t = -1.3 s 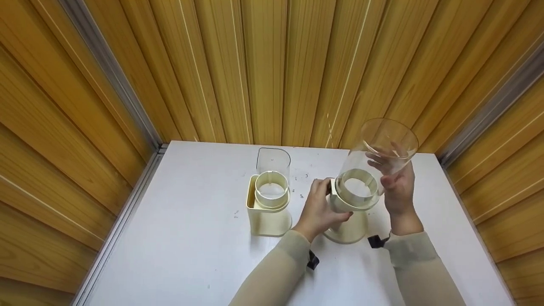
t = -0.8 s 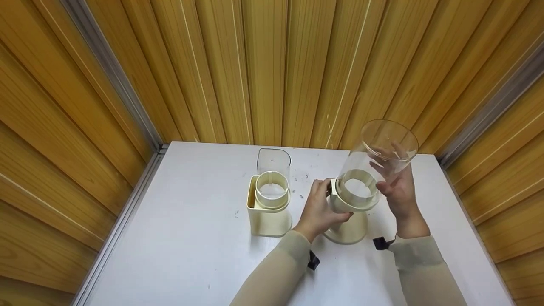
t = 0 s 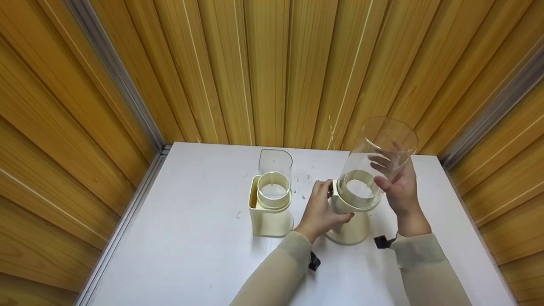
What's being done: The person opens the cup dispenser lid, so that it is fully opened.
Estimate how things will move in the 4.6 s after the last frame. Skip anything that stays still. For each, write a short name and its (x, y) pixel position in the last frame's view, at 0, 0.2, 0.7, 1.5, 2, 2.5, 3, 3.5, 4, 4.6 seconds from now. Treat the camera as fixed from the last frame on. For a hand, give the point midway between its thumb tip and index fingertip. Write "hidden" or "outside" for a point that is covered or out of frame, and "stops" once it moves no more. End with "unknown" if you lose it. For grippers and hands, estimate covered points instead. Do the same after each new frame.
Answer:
clear cylindrical dispenser lid: (376, 162) (375, 160) (375, 158) (379, 148) (405, 131) (412, 128) (407, 135) (402, 143) (398, 149) (394, 154)
right hand: (385, 160) (385, 158) (384, 155) (390, 145) (421, 125) (424, 122) (417, 130) (413, 138) (409, 143) (403, 150)

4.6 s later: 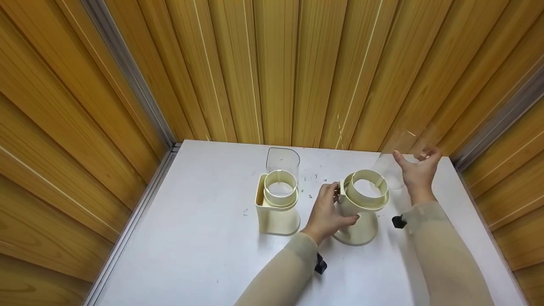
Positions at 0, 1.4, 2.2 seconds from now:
clear cylindrical dispenser lid: (404, 155) (390, 163) (390, 161)
left hand: (355, 203) (354, 204) (347, 183)
right hand: (413, 151) (398, 165) (419, 160)

